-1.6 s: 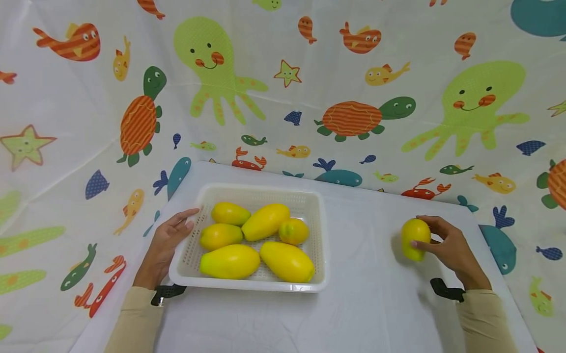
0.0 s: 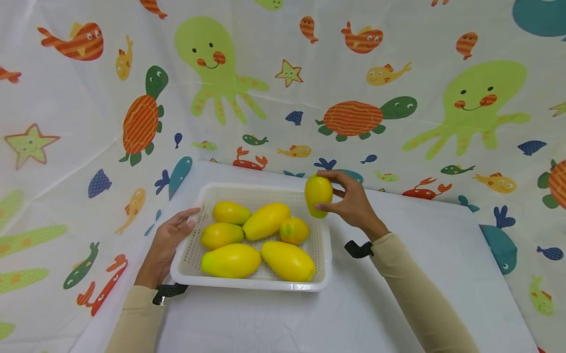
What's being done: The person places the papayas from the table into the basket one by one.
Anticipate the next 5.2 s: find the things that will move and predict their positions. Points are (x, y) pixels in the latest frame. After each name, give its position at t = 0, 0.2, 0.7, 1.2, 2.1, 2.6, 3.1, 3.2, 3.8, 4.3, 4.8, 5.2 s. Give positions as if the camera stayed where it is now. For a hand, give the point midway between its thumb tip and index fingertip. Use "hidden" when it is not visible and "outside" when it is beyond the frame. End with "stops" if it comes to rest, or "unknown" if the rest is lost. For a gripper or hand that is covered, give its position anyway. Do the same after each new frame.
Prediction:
small yellow papaya: (318, 196) (310, 197) (303, 201) (299, 205) (302, 210) (302, 210) (302, 210) (302, 210) (310, 212) (326, 216) (339, 219) (351, 222)
white plastic basket: (253, 238) (253, 238) (253, 238) (253, 238) (253, 238) (253, 238) (253, 238) (253, 238) (262, 239) (280, 243) (296, 245) (309, 248)
left hand: (190, 216) (191, 215) (191, 215) (191, 215) (191, 215) (192, 215) (192, 215) (192, 215) (199, 216) (215, 219) (231, 221) (244, 222)
right hand: (312, 190) (303, 192) (294, 200) (292, 207) (301, 205) (313, 217) (311, 227) (312, 227) (320, 228) (338, 233) (354, 237) (368, 240)

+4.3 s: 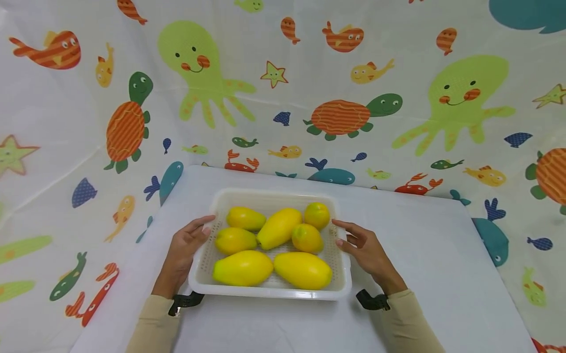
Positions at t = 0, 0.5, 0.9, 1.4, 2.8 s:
small yellow papaya: (317, 216) (330, 218) (342, 221) (356, 224) (364, 225)
white plastic basket: (272, 244) (287, 246) (300, 249) (314, 251) (322, 252)
left hand: (206, 223) (222, 224) (234, 225) (248, 225) (256, 227)
right hand: (330, 232) (345, 235) (360, 238) (373, 241) (383, 244)

